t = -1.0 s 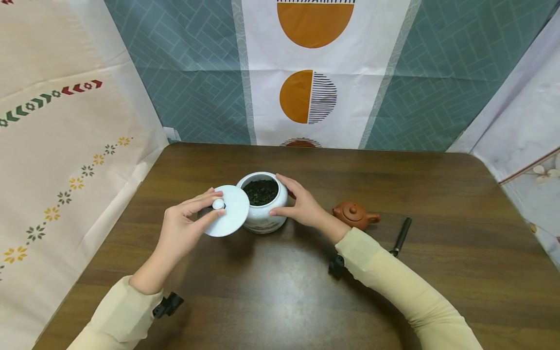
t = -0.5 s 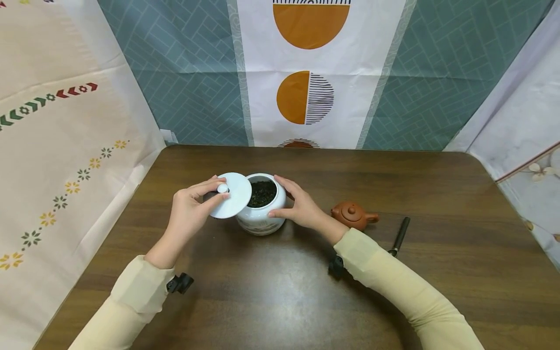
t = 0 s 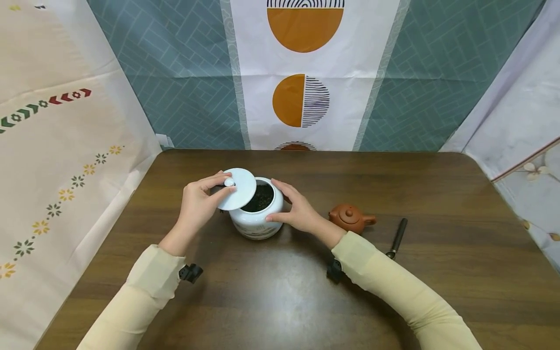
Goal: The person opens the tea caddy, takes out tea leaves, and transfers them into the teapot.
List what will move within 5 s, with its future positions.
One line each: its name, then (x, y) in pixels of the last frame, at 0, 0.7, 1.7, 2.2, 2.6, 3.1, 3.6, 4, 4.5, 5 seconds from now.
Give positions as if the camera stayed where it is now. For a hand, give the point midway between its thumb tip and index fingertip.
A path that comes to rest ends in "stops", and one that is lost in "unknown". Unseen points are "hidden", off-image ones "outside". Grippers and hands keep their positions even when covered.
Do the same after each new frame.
white ceramic tea caddy lid: (235, 190) (248, 188) (255, 192) stops
left hand: (229, 184) (242, 182) (252, 186) (251, 186) (251, 187) (252, 186) (251, 184) (251, 186) stops

